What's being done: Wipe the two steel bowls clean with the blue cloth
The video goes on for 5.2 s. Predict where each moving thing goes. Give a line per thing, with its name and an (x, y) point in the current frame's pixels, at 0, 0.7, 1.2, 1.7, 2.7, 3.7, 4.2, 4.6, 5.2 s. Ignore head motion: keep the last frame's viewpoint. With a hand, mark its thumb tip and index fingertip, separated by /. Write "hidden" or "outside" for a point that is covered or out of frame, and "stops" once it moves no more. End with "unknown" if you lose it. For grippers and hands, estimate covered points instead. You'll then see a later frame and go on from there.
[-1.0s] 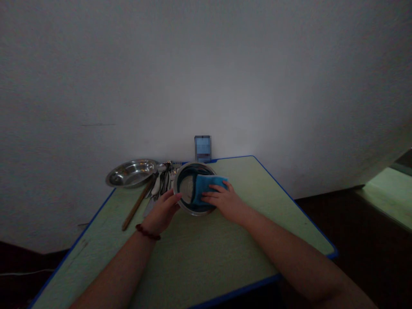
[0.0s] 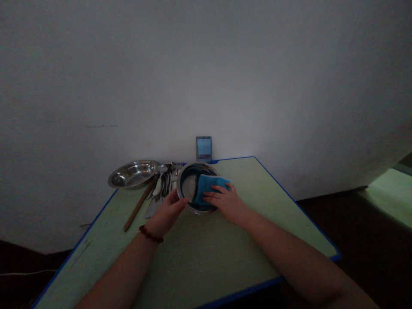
left hand: (191, 198)/(191, 188) (194, 202)/(192, 185) (193, 201)/(192, 185) (191, 199)/(192, 185) (185, 193)/(190, 189) (182, 191)/(190, 189) (191, 200)/(192, 188) (195, 205)/(193, 187) (195, 205)/(191, 185)

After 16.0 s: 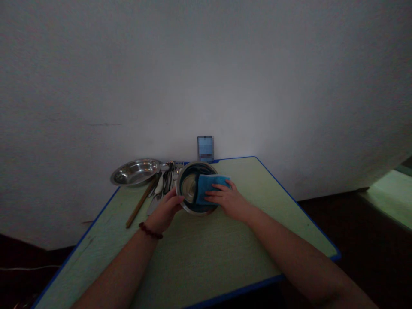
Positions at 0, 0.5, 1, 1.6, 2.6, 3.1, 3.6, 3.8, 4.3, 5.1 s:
left hand: (186, 196)/(189, 188) (185, 194)/(190, 188) (187, 194)/(190, 185) (189, 196)/(190, 185) (192, 200)/(193, 182) (192, 200)/(193, 180) (192, 199)/(192, 186) stops

